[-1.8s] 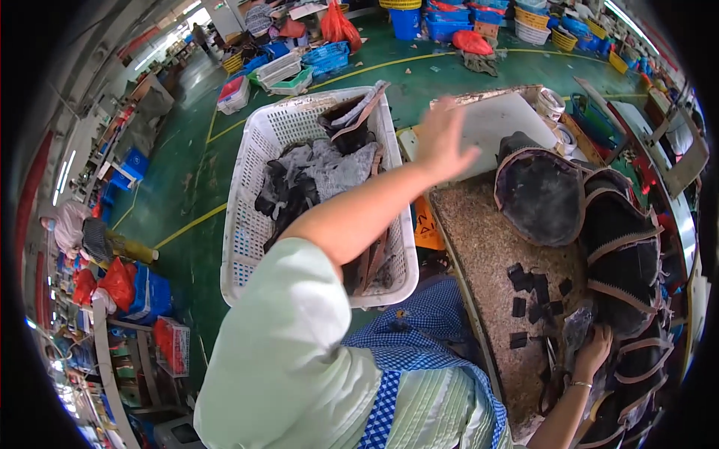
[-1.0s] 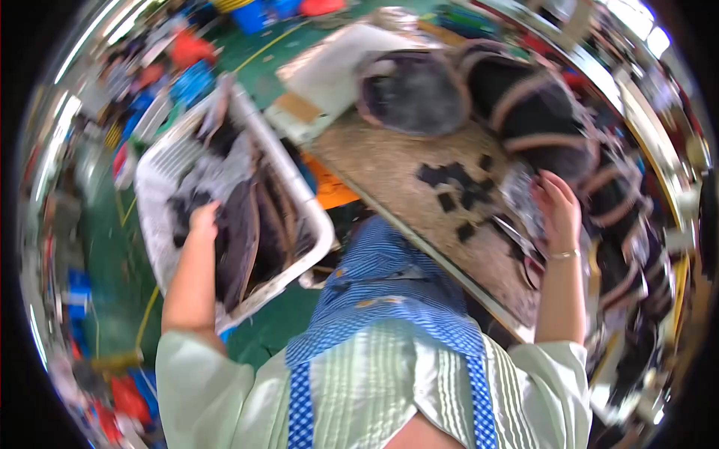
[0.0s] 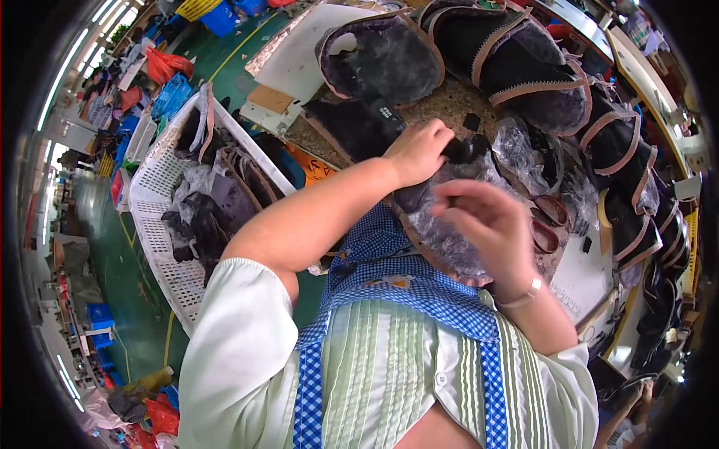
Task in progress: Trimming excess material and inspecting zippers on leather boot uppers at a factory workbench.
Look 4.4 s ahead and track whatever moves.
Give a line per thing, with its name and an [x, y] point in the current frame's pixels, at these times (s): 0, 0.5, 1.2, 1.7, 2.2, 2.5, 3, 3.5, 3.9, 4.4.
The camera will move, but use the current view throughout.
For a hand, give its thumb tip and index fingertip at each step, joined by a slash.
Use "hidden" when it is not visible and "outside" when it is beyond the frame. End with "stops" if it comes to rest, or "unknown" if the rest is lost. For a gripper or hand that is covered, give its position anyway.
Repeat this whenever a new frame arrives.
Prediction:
black fur-lined leather boot upper: [421, 191] [413, 171] [451, 181] [419, 157] [430, 159] [432, 158] [431, 172] [444, 188] [444, 178] [424, 160]
left hand: [439, 157]/[446, 137] [319, 150]/[312, 144] [405, 174]/[401, 168] [415, 183]/[421, 184] [413, 187]/[419, 184] [413, 201]/[417, 197] [412, 197]/[420, 193] [434, 190]/[443, 182] [430, 189]/[437, 184] [425, 184]/[432, 186]
right hand: [457, 204]/[450, 187] [434, 200]/[430, 191] [439, 208]/[433, 206] [437, 168]/[441, 153] [431, 190]/[435, 172] [434, 190]/[436, 173] [460, 200]/[476, 179] [491, 222]/[512, 200] [505, 200]/[510, 190] [459, 217]/[459, 188]

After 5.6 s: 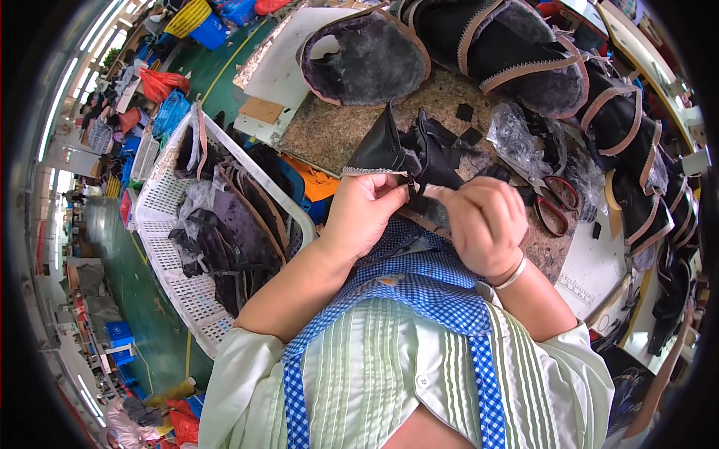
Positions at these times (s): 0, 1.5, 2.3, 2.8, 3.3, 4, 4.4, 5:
black fur-lined leather boot upper: [413, 155] [431, 165] [422, 169] [407, 170] [414, 189] [385, 232] [390, 237] [391, 237]
left hand: [411, 192]/[417, 190] [412, 201]/[414, 199] [410, 200]/[416, 192] [408, 212]/[412, 206] [416, 251]/[424, 246] [371, 208]/[368, 178] [372, 209]/[364, 188] [376, 208]/[372, 189]
right hand: [450, 212]/[450, 191] [430, 198]/[431, 195] [424, 196]/[428, 191] [430, 232]/[433, 216] [452, 139]/[452, 132] [412, 212]/[421, 181] [423, 194]/[425, 179] [418, 191]/[425, 178]

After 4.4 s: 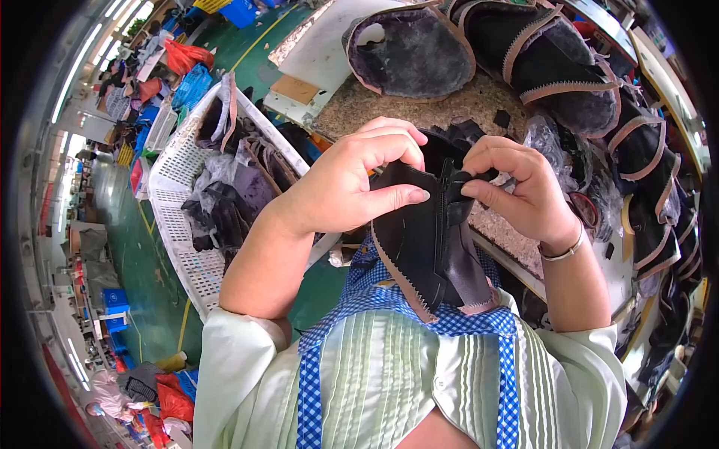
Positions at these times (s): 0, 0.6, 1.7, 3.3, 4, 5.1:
black fur-lined leather boot upper: [433, 230] [433, 230] [436, 235] [449, 243] [459, 249] [449, 213]
left hand: [417, 200]/[413, 178] [421, 200]/[420, 180] [422, 184]/[427, 168] [427, 206]/[439, 188] [428, 217]/[441, 181] [438, 157]/[453, 118]
right hand: [468, 191]/[472, 177] [463, 188]/[472, 176] [471, 183]/[458, 136] [453, 221]/[482, 141] [479, 190]/[480, 177] [497, 193]/[498, 164]

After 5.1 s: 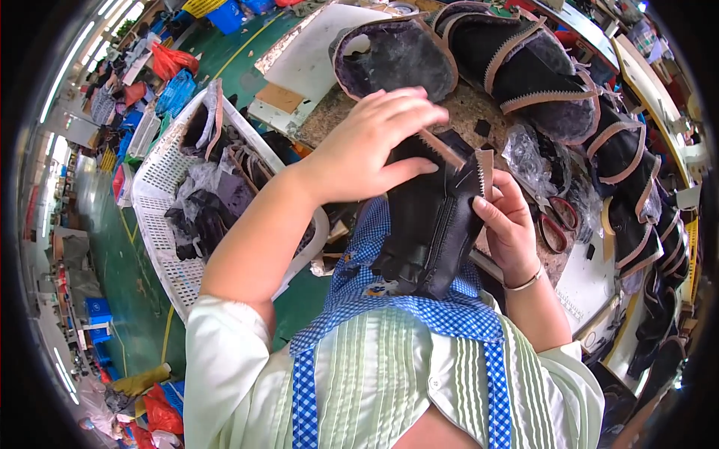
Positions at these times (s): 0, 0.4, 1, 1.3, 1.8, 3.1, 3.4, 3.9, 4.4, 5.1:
black fur-lined leather boot upper: [433, 219] [446, 229] [443, 235] [451, 241] [458, 244] [449, 252] [453, 254] [449, 254] [458, 185] [390, 52]
black fur-lined leather boot upper: [216, 200] [216, 200] [216, 200] [216, 200] [216, 200] [216, 200] [216, 200] [216, 200] [216, 200] [239, 215]
red-handled scissors: [548, 218] [548, 218] [548, 218] [548, 218] hidden [529, 243] [526, 240] [522, 240] hidden hidden
left hand: [422, 164]/[437, 127] [448, 175]/[451, 151] [437, 175]/[437, 157] [440, 201]/[430, 189] [457, 218]/[457, 211] [450, 207]/[466, 195] [452, 201]/[473, 198] [470, 178]/[477, 154] [431, 124]/[442, 98] [206, 212]/[207, 217]
right hand: [479, 199]/[480, 172] [479, 206]/[473, 197] [474, 219]/[462, 202] [486, 245]/[485, 234] [529, 232]/[533, 212] [528, 278]/[553, 238] [520, 274]/[541, 235] [514, 257]/[538, 236] [485, 261]/[476, 197] [384, 18]/[405, 30]

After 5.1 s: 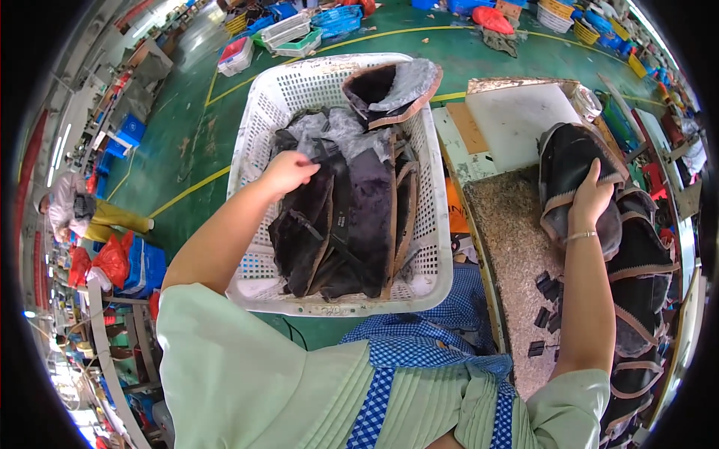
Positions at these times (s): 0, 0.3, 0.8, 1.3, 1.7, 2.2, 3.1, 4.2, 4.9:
black fur-lined leather boot upper: [576, 185] [573, 201] [587, 220] [592, 230] stops
black fur-lined leather boot upper: [354, 202] [348, 201] [337, 201] [256, 158] [545, 310] [541, 310] [524, 299] [551, 314] [555, 321]
left hand: [321, 169]/[315, 172] [334, 158]/[329, 163] [290, 163]/[283, 156] [304, 103]/[298, 104] [555, 291]/[575, 274] [504, 233]/[508, 222] [500, 211]/[497, 202] [531, 325]/[529, 324] [517, 326]/[520, 323]
right hand: [594, 155]/[594, 175] [580, 179]/[592, 200] [579, 179]/[570, 188] [597, 340]/[598, 339] [587, 345]/[598, 337] [610, 347]/[616, 340] [523, 322]/[534, 317] [540, 327]/[547, 324] [532, 343]/[549, 336]

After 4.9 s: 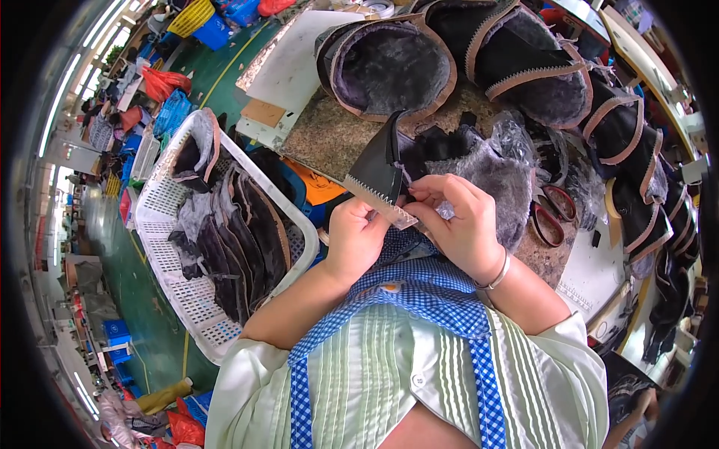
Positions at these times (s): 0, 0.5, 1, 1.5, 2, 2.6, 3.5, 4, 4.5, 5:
black fur-lined leather boot upper: [433, 166] [438, 162] [438, 164] [431, 169] [410, 162] [410, 165] [422, 165] [424, 166] stops
left hand: [396, 205]/[397, 200] [396, 214]/[397, 207] [397, 214]/[402, 205] [401, 181]/[410, 181] [404, 191]/[413, 187] [404, 192]/[406, 194] [405, 201]/[407, 208] [405, 201]/[412, 195] [402, 197]/[408, 198] [407, 202]/[413, 200]
right hand: [413, 207]/[418, 185] [412, 193]/[408, 184] [433, 200]/[446, 174] [485, 212]/[482, 194] [438, 227]/[434, 203] [437, 229]/[433, 210] [424, 185]/[418, 186] [422, 186]/[419, 190] [419, 201]/[414, 190] [419, 211]/[413, 200]

